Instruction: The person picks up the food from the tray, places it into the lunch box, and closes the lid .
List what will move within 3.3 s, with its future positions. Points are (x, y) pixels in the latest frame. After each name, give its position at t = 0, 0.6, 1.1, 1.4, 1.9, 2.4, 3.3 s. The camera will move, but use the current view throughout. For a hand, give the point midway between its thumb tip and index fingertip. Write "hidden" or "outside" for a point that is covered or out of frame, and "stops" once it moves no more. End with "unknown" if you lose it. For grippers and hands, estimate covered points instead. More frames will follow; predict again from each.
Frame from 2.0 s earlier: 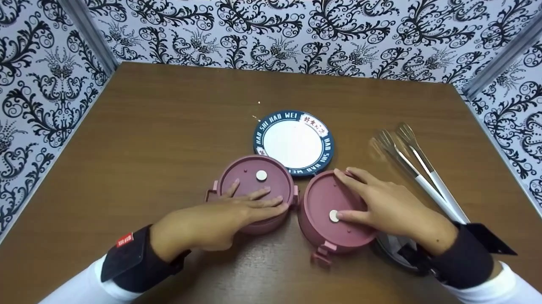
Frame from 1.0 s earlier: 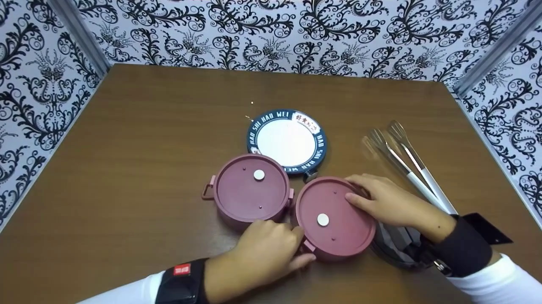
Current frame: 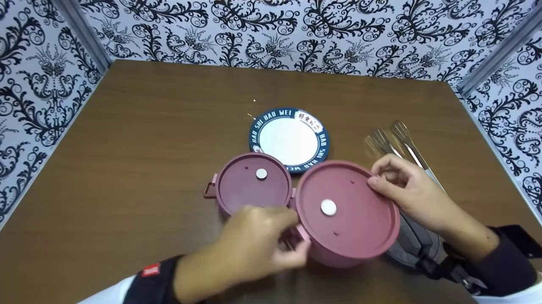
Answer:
round pink lunch box tier: (347, 213) (275, 169) (255, 173) (255, 174) (254, 176) (272, 180) (294, 184)
round pink lunch box tier: (253, 187) (253, 187) (253, 187) (253, 187) (253, 222) (267, 227) (287, 229)
left hand: (300, 240) (229, 166) (213, 165) (212, 169) (209, 172) (225, 183) (253, 193)
right hand: (369, 182) (325, 161) (303, 168) (301, 171) (302, 172) (317, 172) (341, 176)

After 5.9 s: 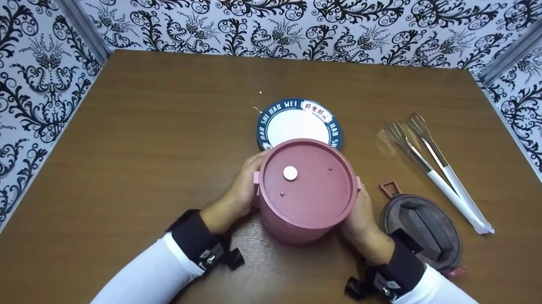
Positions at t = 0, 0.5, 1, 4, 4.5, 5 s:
round pink lunch box tier: (307, 187) (308, 190) (306, 191) (306, 193) (306, 192) (300, 198)

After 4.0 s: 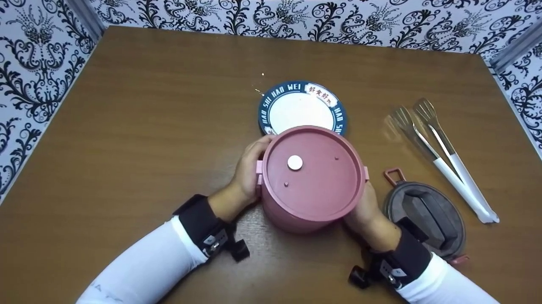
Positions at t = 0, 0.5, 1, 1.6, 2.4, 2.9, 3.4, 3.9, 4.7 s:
transparent gray lid with handle and pink clasps: (425, 220) (425, 220) (425, 220) (423, 223) (428, 175) (332, 169) (310, 175) stops

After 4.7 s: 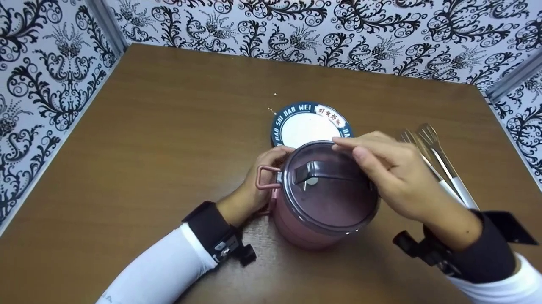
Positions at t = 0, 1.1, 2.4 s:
left hand: (294, 155) (314, 149) (308, 164)
right hand: (348, 147) (365, 147) (353, 164)

